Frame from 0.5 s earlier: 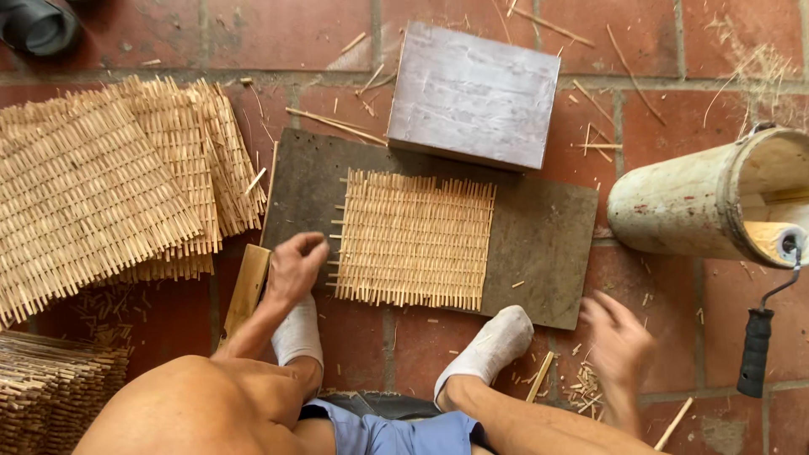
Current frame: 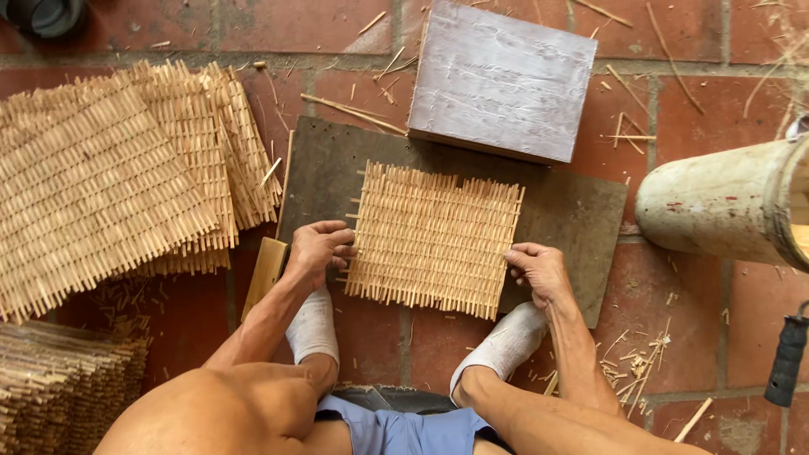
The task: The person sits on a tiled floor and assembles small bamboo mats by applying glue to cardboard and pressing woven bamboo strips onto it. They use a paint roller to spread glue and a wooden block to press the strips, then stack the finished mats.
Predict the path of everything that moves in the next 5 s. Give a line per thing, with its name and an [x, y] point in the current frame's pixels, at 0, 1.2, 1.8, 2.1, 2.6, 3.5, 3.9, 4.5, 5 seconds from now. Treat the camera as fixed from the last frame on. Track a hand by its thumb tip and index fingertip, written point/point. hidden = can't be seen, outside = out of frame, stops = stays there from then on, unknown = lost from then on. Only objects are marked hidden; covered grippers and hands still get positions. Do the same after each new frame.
woven bamboo mat: [434, 240] [474, 100] [475, 102] [479, 99] [472, 103] [460, 111] stops
left hand: [348, 232]/[345, 226] [392, 91]/[393, 92] [399, 91]/[394, 92] [400, 91]/[397, 92] [389, 90]/[385, 90] [376, 97]/[371, 87] [374, 96]/[372, 93] stops
right hand: [509, 252]/[508, 247] [556, 122]/[556, 110] [552, 123]/[550, 119] [555, 121]/[554, 118] [549, 130]/[551, 127] [538, 145]/[535, 133] [543, 146]/[542, 136] [539, 148]/[533, 155] [545, 146]/[535, 147]

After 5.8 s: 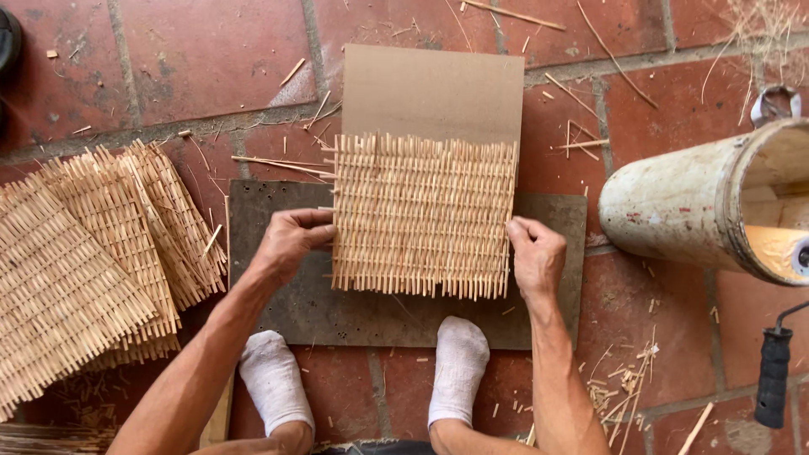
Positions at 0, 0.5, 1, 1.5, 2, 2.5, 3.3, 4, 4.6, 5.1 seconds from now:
woven bamboo mat: [423, 216] [431, 251] [450, 256] [450, 258] [448, 205] [443, 188] [418, 191] [369, 198] [389, 221] [276, 142]
left hand: [335, 227]/[342, 216] [333, 273]/[337, 259] [336, 280]/[334, 263] [344, 280]/[347, 260] [348, 222]/[357, 204] [345, 206]/[351, 194] [290, 215]/[294, 200] [249, 216]/[248, 202] [227, 257]/[216, 243] [106, 270]/[97, 249]
right hand: [511, 225]/[514, 218] [524, 269]/[529, 265] [540, 281]/[543, 276] [536, 282]/[540, 276] [543, 235]/[546, 226] [541, 215]/[544, 208] [548, 207]/[552, 197] [497, 246]/[505, 235] [532, 258]/[542, 251] [441, 119]/[439, 120]

